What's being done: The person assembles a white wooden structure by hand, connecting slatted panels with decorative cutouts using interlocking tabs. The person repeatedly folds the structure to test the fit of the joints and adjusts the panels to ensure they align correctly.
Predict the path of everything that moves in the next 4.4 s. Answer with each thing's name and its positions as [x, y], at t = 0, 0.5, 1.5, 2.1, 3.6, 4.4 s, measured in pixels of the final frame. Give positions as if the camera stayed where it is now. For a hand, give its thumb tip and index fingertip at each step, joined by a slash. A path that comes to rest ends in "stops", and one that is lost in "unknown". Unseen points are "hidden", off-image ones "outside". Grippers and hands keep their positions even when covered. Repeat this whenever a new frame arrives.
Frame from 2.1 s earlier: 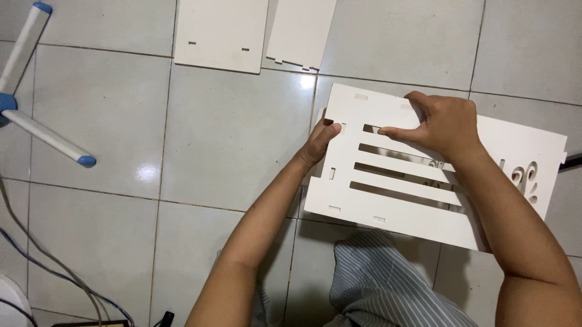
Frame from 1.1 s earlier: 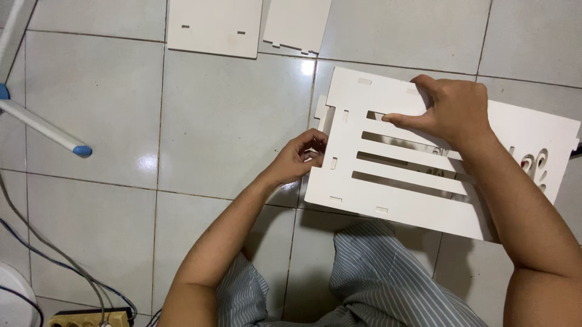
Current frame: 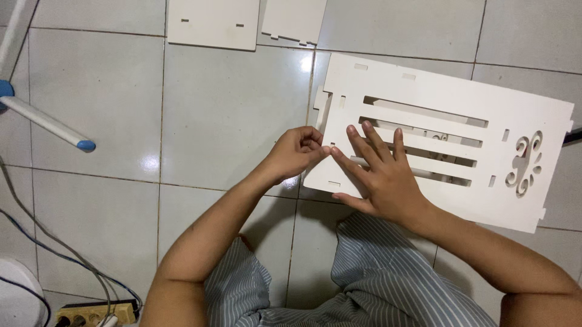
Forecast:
white slatted wooden rack: [436, 144] [436, 143] [435, 137] [432, 136] [430, 135] [425, 137]
left hand: [327, 149]/[322, 148] [323, 150]/[321, 148] [321, 190]/[323, 156] [318, 167]/[324, 146] [322, 80]/[351, 84] [335, 97]/[346, 84]

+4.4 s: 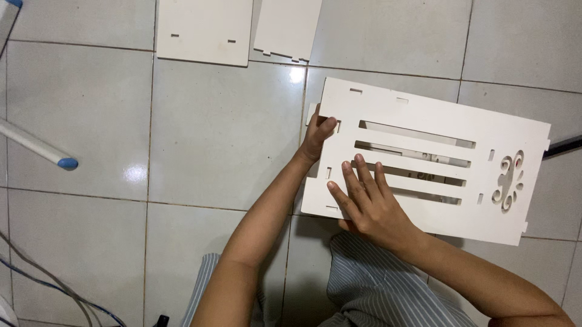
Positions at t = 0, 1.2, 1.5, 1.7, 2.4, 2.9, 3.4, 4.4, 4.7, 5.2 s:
white slatted wooden rack: [424, 162] [429, 167] [429, 168] [433, 165] [427, 159] [428, 161] [414, 153] [407, 140] [384, 136] [326, 160]
left hand: [334, 121]/[344, 106] [331, 120]/[339, 101] [335, 127]/[325, 107] [341, 143]/[322, 111] [353, 164]/[343, 123] [352, 164]/[341, 128] [377, 224]/[386, 164] [342, 214]/[340, 168] [282, 209]/[271, 171] [268, 203]/[268, 170]
right hand: [335, 217]/[330, 182] [374, 136]/[407, 112] [374, 138]/[402, 104] [375, 135]/[403, 104] [394, 134]/[419, 91] [367, 216]/[374, 188] [411, 191]/[405, 191] [444, 173]/[449, 173] [481, 183]/[498, 179] [416, 223]/[432, 212]

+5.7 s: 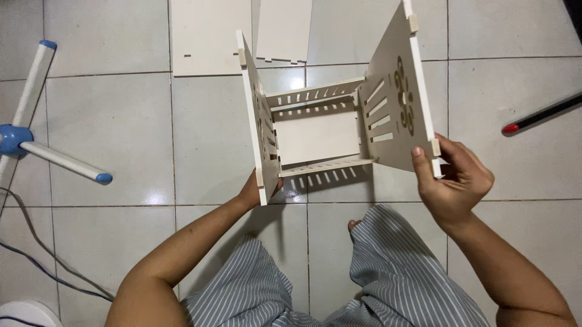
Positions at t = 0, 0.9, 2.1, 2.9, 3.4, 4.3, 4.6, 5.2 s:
white slatted wooden rack: [327, 120] [341, 122] [344, 126] [336, 130] [340, 128] [338, 123] [340, 124] [334, 125]
left hand: [282, 180]/[280, 180] [283, 182]/[281, 176] [285, 182]/[278, 147] [280, 183]/[278, 174] [286, 177]/[283, 167] [284, 176]/[280, 165] stops
right hand: [417, 147]/[429, 134] [429, 161]/[426, 166] [395, 164]/[395, 163] [380, 171]/[385, 170] [373, 178]/[379, 165] [373, 176]/[374, 157] [381, 180]/[385, 155] [376, 177]/[383, 158]

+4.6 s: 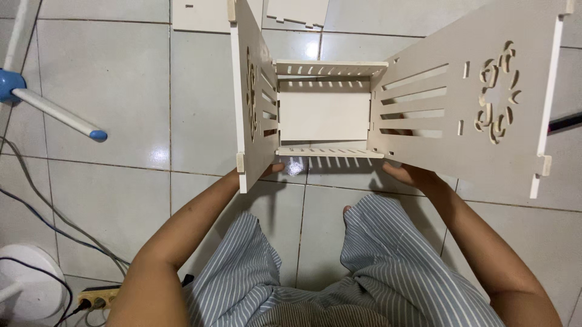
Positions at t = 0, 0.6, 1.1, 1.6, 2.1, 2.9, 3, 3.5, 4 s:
white slatted wooden rack: [346, 104] [340, 104] [339, 105] [334, 100] [338, 101] [344, 105] stops
left hand: [282, 156]/[279, 142] [282, 154]/[280, 139] [278, 157]/[278, 143] [281, 115]/[278, 102] [286, 109]/[281, 95] [289, 103]/[283, 87] [289, 102]/[283, 86] [289, 103]/[284, 85] [284, 93]/[280, 77]
right hand: [383, 166]/[390, 141] [378, 163]/[387, 143] [384, 166]/[391, 128] [405, 130]/[431, 79] [366, 110]/[392, 60] [363, 108]/[388, 61] [363, 108]/[387, 62] [364, 109]/[387, 63] [368, 109]/[390, 65]

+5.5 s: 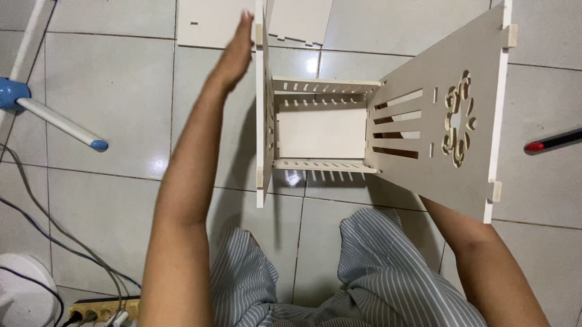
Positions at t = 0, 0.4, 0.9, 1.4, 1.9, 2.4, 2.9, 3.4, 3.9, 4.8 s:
white slatted wooden rack: [344, 122] [343, 121] [339, 122] [335, 122] [334, 125] [332, 125] [330, 117] [348, 113] stops
left hand: [245, 16]/[249, 11] [254, 44]/[227, 5] [261, 94]/[242, 29] [261, 95]/[241, 31] [267, 95]/[242, 35] [271, 100]/[227, 39] [341, 160]/[347, 138] [338, 79]/[338, 67] [335, 77]/[342, 75] [340, 73]/[344, 71]
right hand: [371, 130]/[389, 90] [371, 129]/[387, 90] [372, 130]/[385, 92] [375, 129]/[385, 92] [391, 121]/[393, 86] [446, 101]/[418, 71] [447, 89]/[418, 73] [467, 84]/[434, 77] [467, 79]/[461, 59] [468, 75]/[453, 56]

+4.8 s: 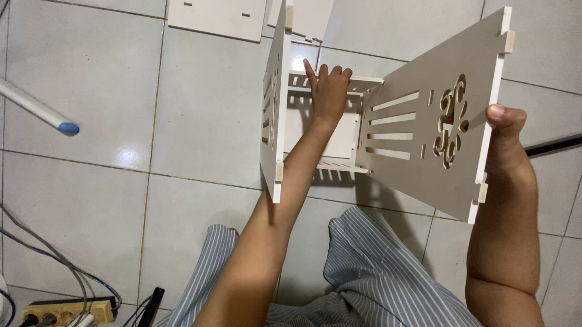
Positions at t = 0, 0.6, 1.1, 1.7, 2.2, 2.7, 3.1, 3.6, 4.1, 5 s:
white slatted wooden rack: [353, 122] [356, 119] [357, 119] [357, 120] [356, 121] [355, 123] [355, 123] [353, 123] [351, 126] [341, 124]
left hand: [342, 80]/[346, 79] [345, 79]/[349, 80] [347, 80]/[350, 79] [348, 81]/[351, 80] [347, 82]/[352, 80] [345, 81]/[351, 79] [346, 82]/[351, 81] [347, 83]/[351, 81] [345, 209]/[359, 192] [264, 171]/[258, 181]
right hand: [488, 105]/[460, 81] [496, 107]/[461, 93] [491, 108]/[464, 88] [502, 103]/[457, 91] [503, 101]/[456, 96] [498, 107]/[457, 95] [497, 108]/[455, 92] [488, 104]/[452, 87] [490, 113]/[452, 83] [492, 114]/[450, 85]

